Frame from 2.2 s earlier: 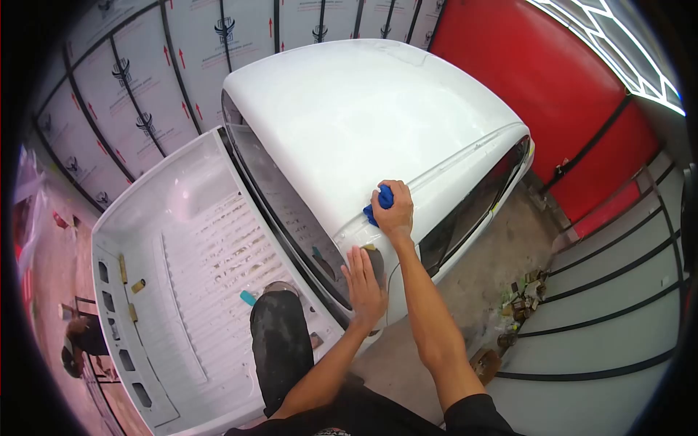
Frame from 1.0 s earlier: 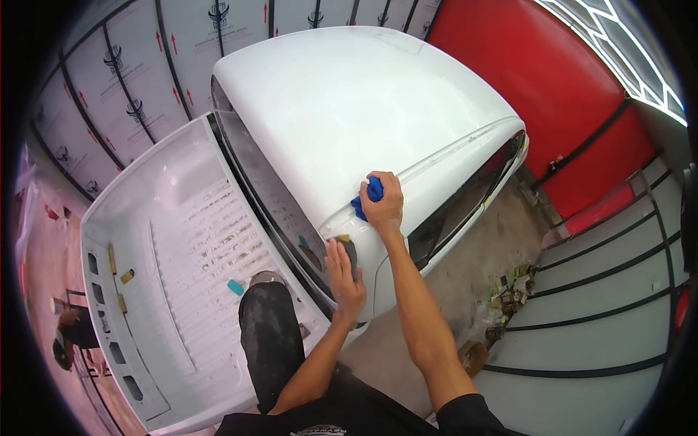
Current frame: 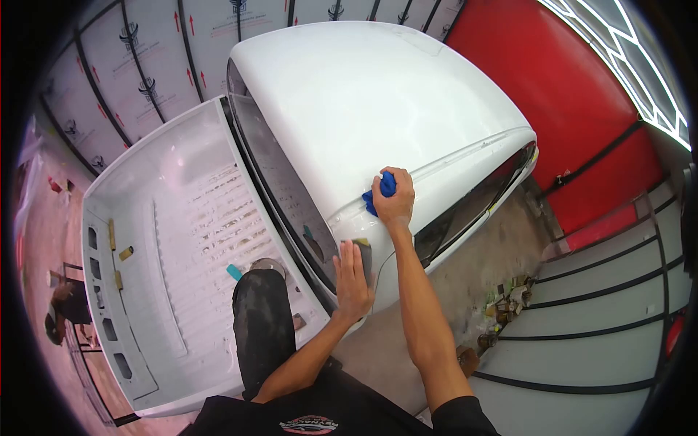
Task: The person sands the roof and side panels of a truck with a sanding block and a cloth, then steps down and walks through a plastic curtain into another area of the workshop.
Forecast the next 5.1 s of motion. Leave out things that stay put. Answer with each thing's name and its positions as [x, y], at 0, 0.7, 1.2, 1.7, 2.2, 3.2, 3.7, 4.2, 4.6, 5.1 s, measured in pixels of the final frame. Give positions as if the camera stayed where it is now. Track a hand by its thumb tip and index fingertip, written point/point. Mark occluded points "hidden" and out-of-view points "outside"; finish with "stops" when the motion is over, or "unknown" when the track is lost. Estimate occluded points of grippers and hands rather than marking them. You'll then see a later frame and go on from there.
grey and yellow sanding block: [362, 258] [365, 252] [377, 242] [370, 248] [371, 238] [372, 242] [359, 230] [365, 249] [370, 241] [370, 243]
left hand: [371, 273]/[355, 246] [371, 266]/[358, 234] [383, 255]/[372, 221] [375, 264]/[365, 231] [378, 259]/[366, 224] [371, 258]/[369, 224] [368, 244]/[374, 217] [349, 264]/[362, 233] [355, 257]/[368, 223] [358, 262]/[366, 228]

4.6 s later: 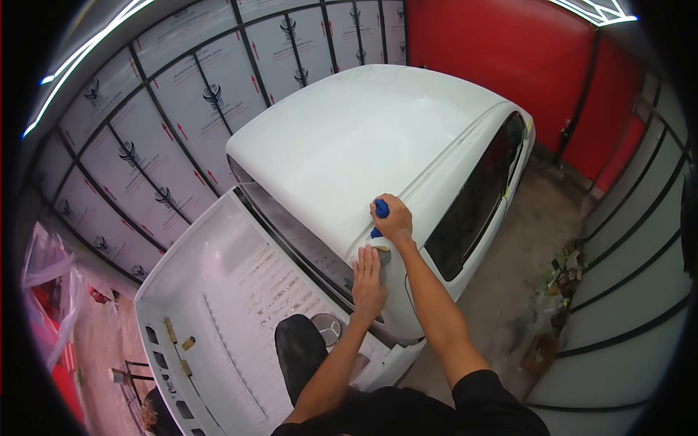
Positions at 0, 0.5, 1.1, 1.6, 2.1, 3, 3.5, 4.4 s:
blue cloth: [380, 213] [381, 213] [381, 213] [381, 213] [382, 213] [384, 209] [386, 209] [353, 319]
grey and yellow sanding block: [382, 263] [382, 264] [370, 253] [382, 273] [382, 255] [383, 263] [383, 248] [359, 291]
left hand: [375, 280]/[374, 248] [379, 283]/[374, 252] [368, 273]/[362, 242] [377, 293]/[374, 262] [376, 268]/[377, 236] [372, 283]/[377, 253] [376, 265]/[378, 239] [336, 297]/[365, 292]
right hand: [373, 204]/[378, 203] [372, 206]/[377, 203] [374, 207]/[378, 204] [373, 206]/[377, 202] [372, 209]/[376, 205] [376, 203]/[381, 198] [376, 203]/[382, 197] [359, 300]/[365, 279]

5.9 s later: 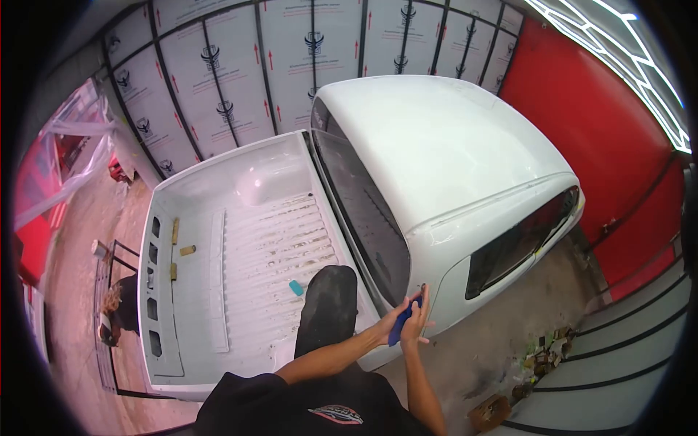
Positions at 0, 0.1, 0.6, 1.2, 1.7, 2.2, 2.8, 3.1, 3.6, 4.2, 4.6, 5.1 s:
blue cloth: [402, 320] [403, 318] [410, 272] [421, 172] [413, 177] stops
grey and yellow sanding block: [422, 296] [425, 294] [462, 286] [413, 245] [417, 252] [412, 271] [405, 271] [402, 271] [400, 257] [411, 270] [415, 260] [422, 239]
left hand: [410, 301]/[423, 293] [412, 306]/[423, 294] [405, 239]/[414, 258] [425, 174]/[420, 172] [417, 178]/[416, 171] stops
right hand: [418, 305]/[425, 289] [421, 303]/[427, 286] [448, 292]/[473, 274] [413, 260]/[422, 230] [415, 270]/[426, 236] [412, 284]/[420, 256] [406, 284]/[411, 255] [405, 283]/[408, 254] [399, 269]/[404, 248] [408, 275]/[417, 251] [413, 272]/[423, 244] [419, 247]/[429, 225]

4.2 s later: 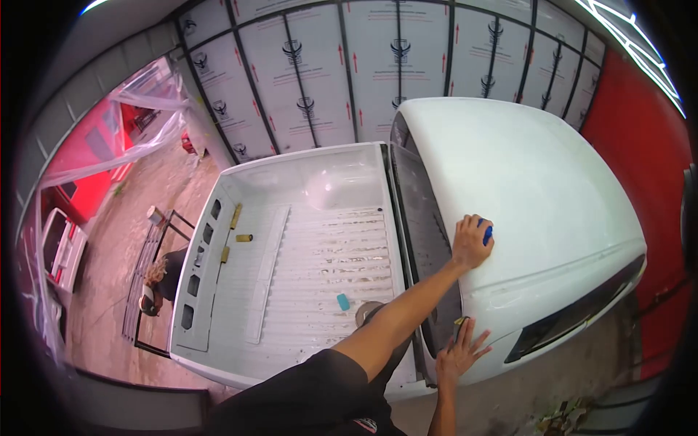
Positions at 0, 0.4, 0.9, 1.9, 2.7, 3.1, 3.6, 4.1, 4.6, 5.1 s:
grey and yellow sanding block: [458, 331] [465, 324] [478, 304] [476, 310] [485, 301] [481, 304] [467, 316] [491, 297] [477, 311] [491, 298]
right hand: [452, 335]/[470, 314] [458, 336]/[478, 310] [473, 312]/[490, 292] [464, 316]/[495, 301] [471, 305]/[502, 296] [469, 309]/[500, 298] [453, 326]/[488, 308] [478, 305]/[508, 292] [465, 314]/[496, 304] [476, 305]/[506, 293]

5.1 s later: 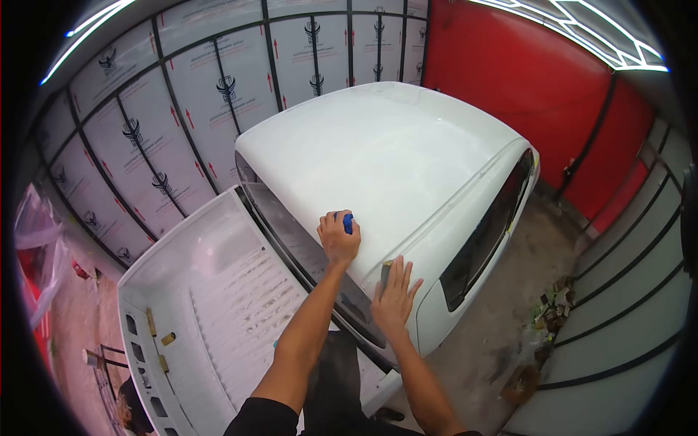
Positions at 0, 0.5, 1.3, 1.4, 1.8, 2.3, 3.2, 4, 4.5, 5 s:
grey and yellow sanding block: [386, 275] [378, 295] [390, 272] [383, 293] [388, 284] [393, 273] [395, 267] [384, 292] stops
right hand: [377, 288]/[397, 263] [370, 305]/[393, 281] [379, 285]/[401, 261] [374, 300]/[397, 277] [380, 294]/[399, 270] [387, 283]/[403, 258] [387, 277]/[406, 252] [374, 302]/[393, 278] stops

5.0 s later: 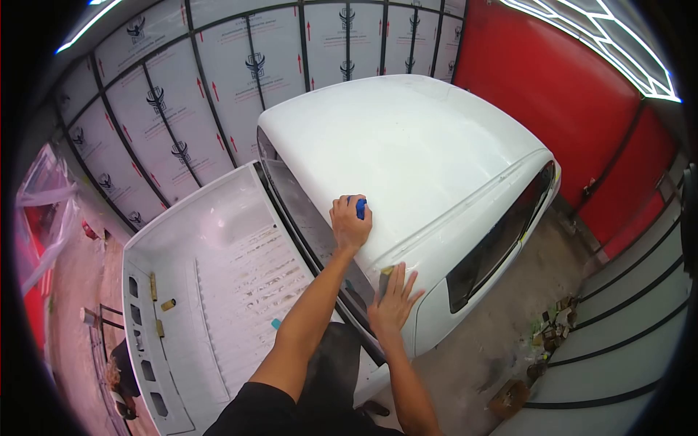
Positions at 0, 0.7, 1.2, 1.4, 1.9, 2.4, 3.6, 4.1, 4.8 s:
grey and yellow sanding block: [384, 282] [383, 283] [385, 288] [389, 279] [387, 288] [404, 257] [385, 286] [391, 273] [384, 287]
right hand: [376, 294]/[397, 267] [374, 296]/[397, 268] [375, 297]/[401, 273] [377, 290]/[403, 267] [376, 296]/[402, 276] [391, 264]/[418, 244] [376, 290]/[404, 272] [381, 279]/[409, 261] [371, 293]/[399, 275]

